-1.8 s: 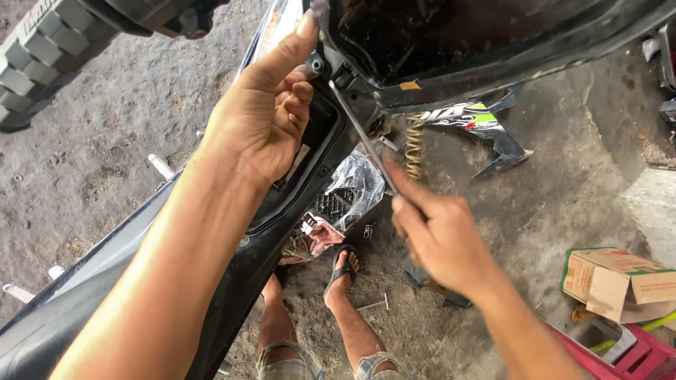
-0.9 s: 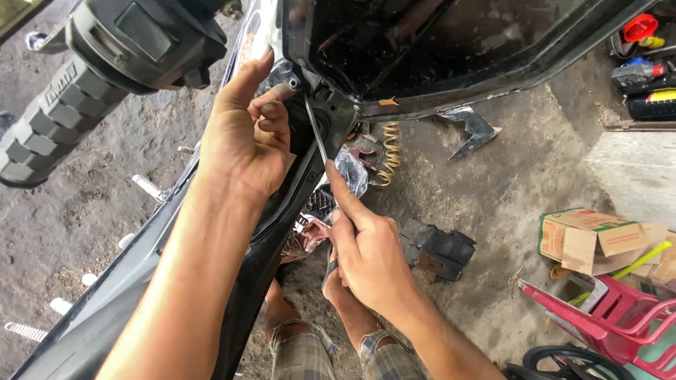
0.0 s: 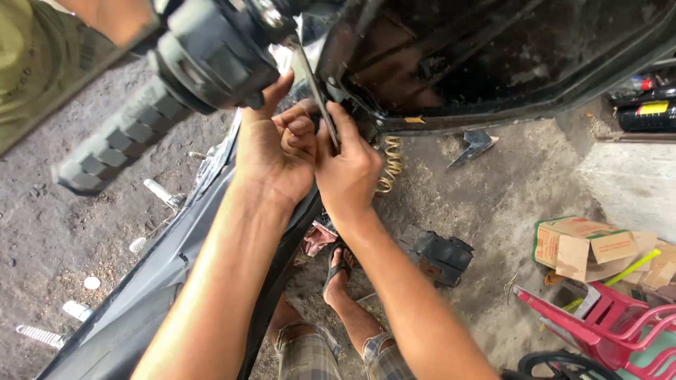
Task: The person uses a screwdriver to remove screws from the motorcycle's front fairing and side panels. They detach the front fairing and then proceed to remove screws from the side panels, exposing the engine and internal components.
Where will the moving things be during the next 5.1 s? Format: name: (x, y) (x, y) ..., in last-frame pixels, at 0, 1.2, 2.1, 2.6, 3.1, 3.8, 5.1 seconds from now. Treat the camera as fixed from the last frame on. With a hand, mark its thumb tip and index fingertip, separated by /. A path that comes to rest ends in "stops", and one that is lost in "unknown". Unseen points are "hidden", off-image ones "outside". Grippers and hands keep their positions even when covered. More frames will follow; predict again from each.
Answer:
red-handled screwdriver: (330, 127) (341, 118) (340, 130) (335, 143) (367, 162) (373, 171) (358, 135)
left hand: (280, 74)/(293, 76) (308, 95)/(326, 113) (320, 110)/(340, 103) (332, 124)/(348, 112) (329, 125)/(350, 132) (316, 117)/(337, 118) (355, 117)/(355, 105)
right hand: (323, 120)/(331, 100) (332, 122)/(333, 110) (333, 141)/(350, 105) (328, 148)/(339, 118) (336, 165)/(349, 133) (363, 160)/(365, 146) (353, 129)/(357, 115)

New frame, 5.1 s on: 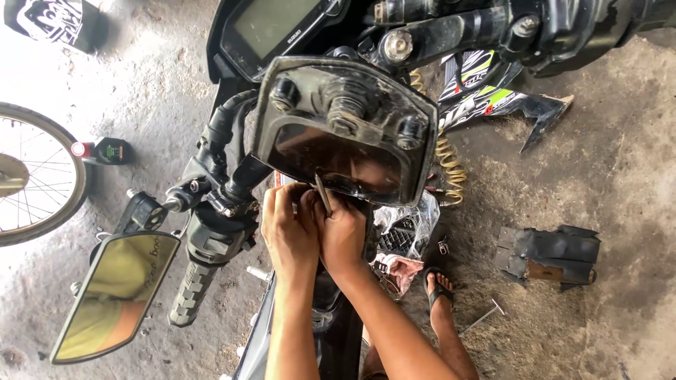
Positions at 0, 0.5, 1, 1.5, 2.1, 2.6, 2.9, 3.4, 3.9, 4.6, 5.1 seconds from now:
red-handled screwdriver: (325, 201) (321, 201) (322, 192) (339, 205) (343, 228) (343, 232) (407, 269) (500, 290) (495, 300) (482, 322) (467, 286)
small black panel fastener: hidden hidden hidden hidden hidden hidden (334, 225) (425, 284) (421, 299) (424, 297) (429, 285)
left hand: (305, 196)/(300, 187) (302, 202)/(282, 171) (301, 195)/(285, 163) (299, 196)/(283, 167) (302, 204)/(289, 179) (303, 200)/(303, 187) (330, 230)/(337, 219) (419, 294)/(425, 279) (416, 310)/(416, 294) (415, 300)/(418, 285) (419, 298)/(414, 285)
right hand: (319, 198)/(317, 185) (314, 197)/(315, 194) (312, 194)/(319, 197) (316, 199)/(325, 200) (318, 207)/(315, 205) (319, 216)/(317, 212) (366, 255)/(371, 247) (450, 289)/(457, 285) (443, 301)/(441, 289) (436, 294)/(425, 285) (436, 280)/(428, 264)

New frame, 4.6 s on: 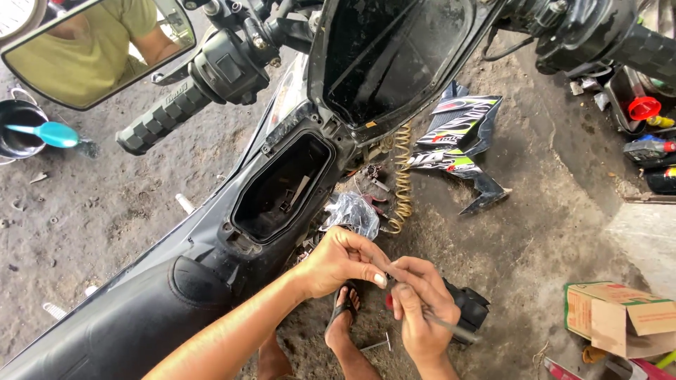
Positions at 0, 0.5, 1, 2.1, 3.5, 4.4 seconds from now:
red-handled screwdriver: (431, 318) (425, 288) (388, 267) (398, 288) hidden (203, 77)
left hand: (382, 278)/(387, 268) (387, 277)/(388, 265) (346, 286)/(350, 281) (341, 236)/(336, 238) (217, 174)/(223, 169) (202, 134)/(215, 138)
right hand: (399, 282)/(393, 271) (401, 273)/(397, 259) (372, 255)/(376, 257) (389, 292)/(387, 300) (295, 171)/(293, 168) (201, 41)/(200, 32)

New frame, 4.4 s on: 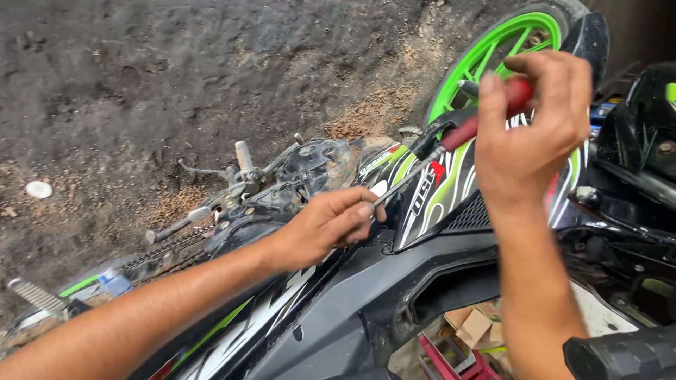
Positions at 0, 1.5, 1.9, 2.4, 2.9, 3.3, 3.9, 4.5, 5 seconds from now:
red-handled screwdriver: (444, 148) (402, 148) (505, 89) (377, 132) (367, 150) (397, 141) (397, 156) (390, 160) (416, 129)
left hand: (372, 212)/(381, 223) (408, 237)/(412, 235) (351, 183)/(356, 175) (350, 163)/(349, 150) (359, 174)/(370, 153) (396, 222)/(406, 206) (415, 241)/(416, 234) (412, 244)/(413, 240) (400, 251)/(411, 234)
right hand: (497, 96)/(513, 81) (390, 72)/(390, 81) (563, 51)/(529, 63) (421, 65)/(404, 76) (397, 79)/(380, 89) (423, 37)/(393, 40) (373, 87)/(371, 116) (354, 103)/(362, 120) (391, 70)/(384, 65)

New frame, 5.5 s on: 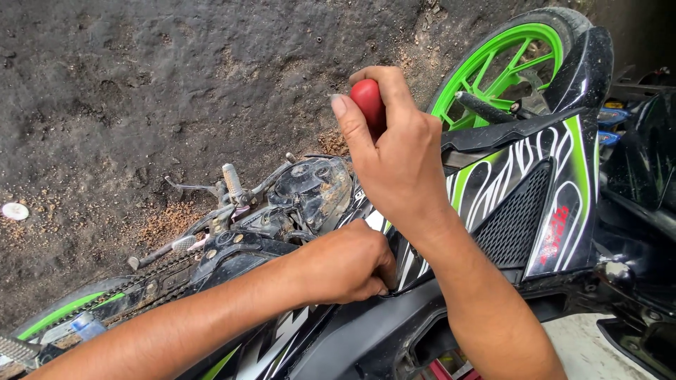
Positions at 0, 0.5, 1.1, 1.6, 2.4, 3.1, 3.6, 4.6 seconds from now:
red-handled screwdriver: (378, 158) (375, 158) (373, 155) (419, 129) (407, 137) (368, 130) (374, 62) (318, 67)
left hand: (378, 288)/(392, 286) (386, 293)/(388, 287) (384, 300)/(383, 288) (417, 287)/(377, 267) (379, 280)/(388, 273) (359, 152)/(352, 159) (238, 68)/(271, 79) (178, 56)/(215, 56)
right hand: (337, 99)/(357, 79) (332, 103)/(357, 77) (328, 98)/(355, 74) (392, 45)/(395, 42) (374, 56)/(372, 47) (402, 58)/(405, 57) (390, 31)/(408, 25) (365, 41)/(381, 35)

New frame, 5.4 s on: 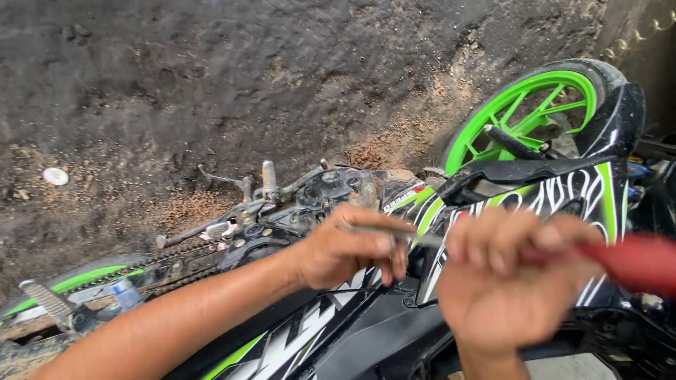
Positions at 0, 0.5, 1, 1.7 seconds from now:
red-handled screwdriver: (533, 253) (576, 327) (542, 294) (531, 231)
left hand: (383, 240)/(412, 233) (409, 306)/(420, 297) (412, 310)/(427, 298) (427, 303)/(433, 293)
right hand: (605, 266)/(527, 254) outside/(637, 281) outside/(540, 284) (631, 216)/(531, 243)

